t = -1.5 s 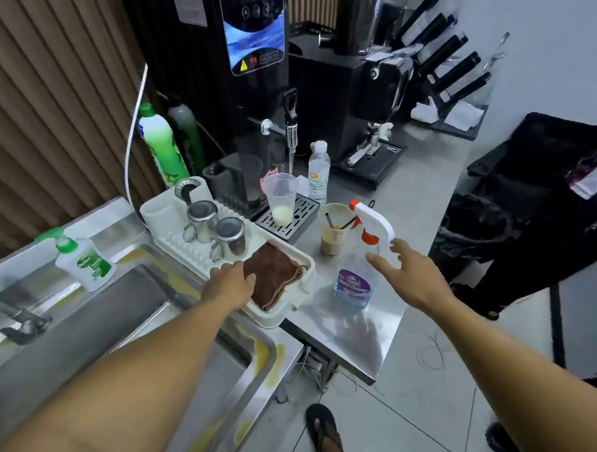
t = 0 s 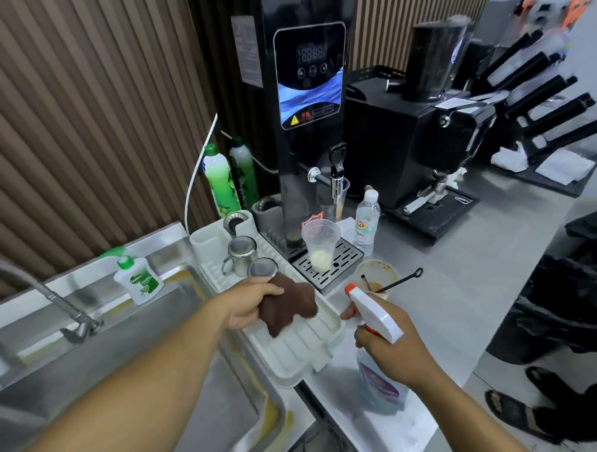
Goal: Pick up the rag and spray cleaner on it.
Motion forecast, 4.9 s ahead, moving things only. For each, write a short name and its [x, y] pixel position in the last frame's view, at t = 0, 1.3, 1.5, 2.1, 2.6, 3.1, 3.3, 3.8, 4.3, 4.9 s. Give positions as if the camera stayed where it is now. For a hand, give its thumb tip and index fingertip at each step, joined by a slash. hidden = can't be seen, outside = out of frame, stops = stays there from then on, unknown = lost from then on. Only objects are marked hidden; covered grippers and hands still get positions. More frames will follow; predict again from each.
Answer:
brown rag: [288, 302] [273, 263] [266, 270] [262, 256] [266, 252] [268, 251] [269, 251] [268, 248] [266, 253] [270, 261]
spray cleaner bottle with white trigger head: [379, 359] [363, 390] [362, 389] [370, 389] [356, 400] [363, 399] [369, 403] [362, 399] [346, 389] [353, 380]
left hand: [280, 293]/[289, 288] [263, 248]/[294, 245] [261, 248]/[292, 242] [256, 236]/[289, 231] [258, 230]/[290, 225] [260, 228]/[291, 221] [259, 229]/[292, 223] [259, 226]/[291, 219] [259, 229]/[291, 224] [264, 238]/[296, 234]
right hand: [361, 333]/[345, 308] [339, 347]/[335, 341] [342, 344]/[334, 333] [349, 346]/[339, 333] [332, 355]/[332, 349] [342, 359]/[328, 335] [350, 356]/[347, 348] [345, 360]/[330, 333] [331, 353]/[320, 337] [344, 337]/[327, 318]

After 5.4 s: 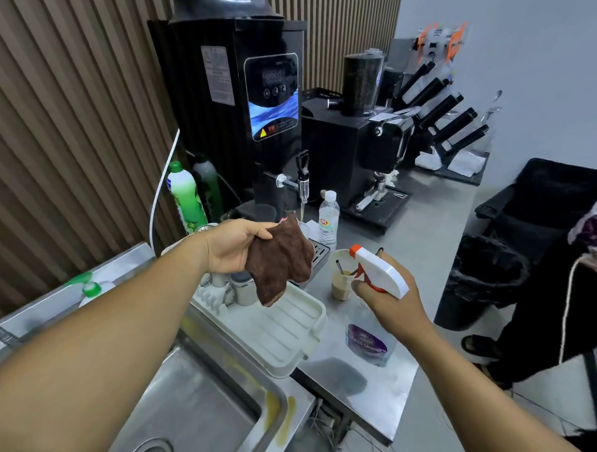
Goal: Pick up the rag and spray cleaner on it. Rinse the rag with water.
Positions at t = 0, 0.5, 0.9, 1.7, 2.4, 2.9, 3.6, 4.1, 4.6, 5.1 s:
brown rag: [279, 259] [280, 269] [281, 271] [279, 272] [264, 293] [210, 295] outside outside outside outside
spray cleaner bottle with white trigger head: [372, 315] [372, 306] [363, 307] [362, 307] [359, 299] [359, 299] hidden hidden hidden hidden
flexible metal faucet hose: outside outside outside outside outside outside outside outside outside [40, 253]
left hand: [269, 240]/[295, 237] [269, 253]/[292, 249] [269, 256]/[294, 254] [268, 256]/[294, 252] [254, 274]/[281, 270] [208, 272]/[218, 276] outside outside outside outside
right hand: [357, 284]/[361, 277] [360, 279]/[368, 274] [355, 284]/[355, 267] [349, 293]/[363, 281] [315, 309]/[325, 311] [231, 267]/[240, 261] outside outside [41, 366]/[14, 330] [115, 277]/[98, 251]

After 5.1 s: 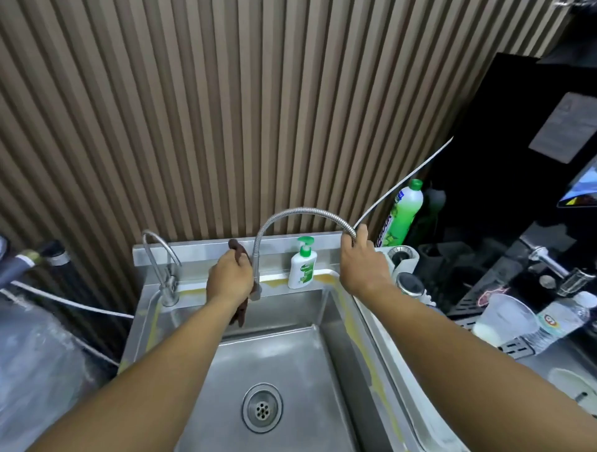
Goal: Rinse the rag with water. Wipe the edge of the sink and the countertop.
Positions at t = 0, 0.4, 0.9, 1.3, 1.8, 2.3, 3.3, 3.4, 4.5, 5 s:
brown rag: [241, 284] [261, 270] [238, 279] [212, 283] [174, 280] [180, 278] [172, 255] [183, 254] [219, 248] [227, 244]
left hand: [238, 252]/[245, 264] [250, 244]/[257, 254] [225, 255]/[233, 261] [198, 272]/[206, 274] [174, 275]/[186, 278] [182, 276]/[191, 276] [187, 246]/[178, 252] [202, 251]/[192, 254] [237, 267]/[239, 249] [244, 262]/[248, 247]
right hand: [352, 262]/[349, 233] [356, 243]/[348, 224] [349, 270]/[353, 243] [288, 294]/[300, 264] [247, 300]/[264, 275] [245, 285]/[253, 279] stops

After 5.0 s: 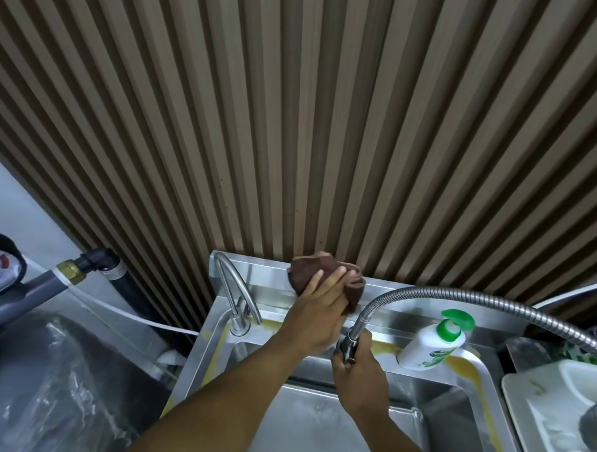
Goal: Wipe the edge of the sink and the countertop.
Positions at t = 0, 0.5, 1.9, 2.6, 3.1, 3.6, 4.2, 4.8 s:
brown rag: [324, 278] [304, 301] [300, 326] [316, 327] [274, 325] [307, 327] [272, 324] [295, 325]
left hand: [341, 313]/[351, 288] [304, 342]/[320, 323] [299, 361]/[320, 327] [319, 362]/[335, 330] [286, 360]/[272, 306] [330, 362]/[320, 325] [278, 349]/[274, 303] [302, 352]/[304, 312]

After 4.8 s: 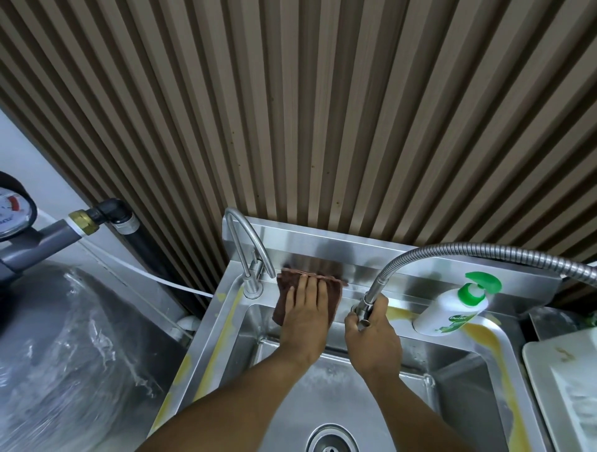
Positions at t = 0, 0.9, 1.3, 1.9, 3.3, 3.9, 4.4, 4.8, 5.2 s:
brown rag: [309, 290] [285, 290] [284, 294] [316, 301] [307, 295] [286, 291] [322, 296] [283, 291] [325, 298]
left hand: [316, 316]/[318, 277] [288, 310]/[288, 268] [290, 309]/[284, 274] [317, 330]/[334, 292] [299, 326]/[323, 281] [300, 318]/[287, 271] [326, 328]/[346, 289] [287, 315]/[283, 272] [335, 329]/[349, 293]

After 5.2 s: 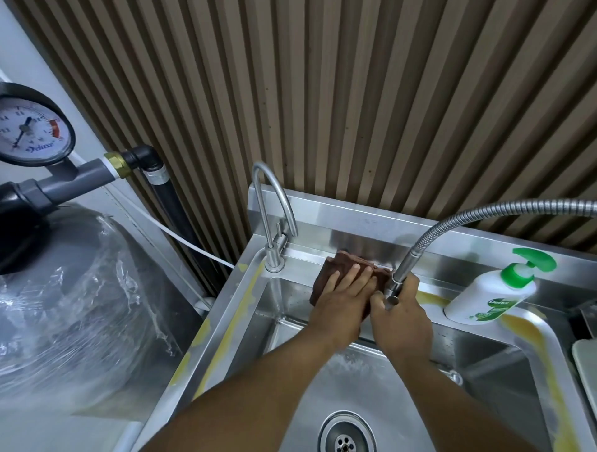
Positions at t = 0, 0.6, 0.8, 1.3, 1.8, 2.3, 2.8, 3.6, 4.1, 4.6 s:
brown rag: [349, 276] [308, 269] [321, 270] [305, 272] [332, 292] [329, 337] [345, 307] [324, 313] [263, 296] [221, 220]
left hand: [358, 309]/[375, 273] [313, 296]/[310, 249] [326, 299]/[328, 251] [313, 294]/[304, 253] [327, 325]/[340, 280] [324, 325]/[330, 317] [334, 289]/[338, 281] [316, 297]/[313, 290] [252, 297]/[268, 275] [241, 239]/[243, 227]
right hand: [381, 294]/[397, 288] [379, 291]/[394, 282] [381, 292]/[395, 286] [377, 290]/[393, 280] [378, 291]/[394, 283] [381, 293]/[395, 284] [381, 293]/[395, 285] [379, 292]/[394, 284] [372, 289]/[388, 279] [297, 317]/[328, 270]

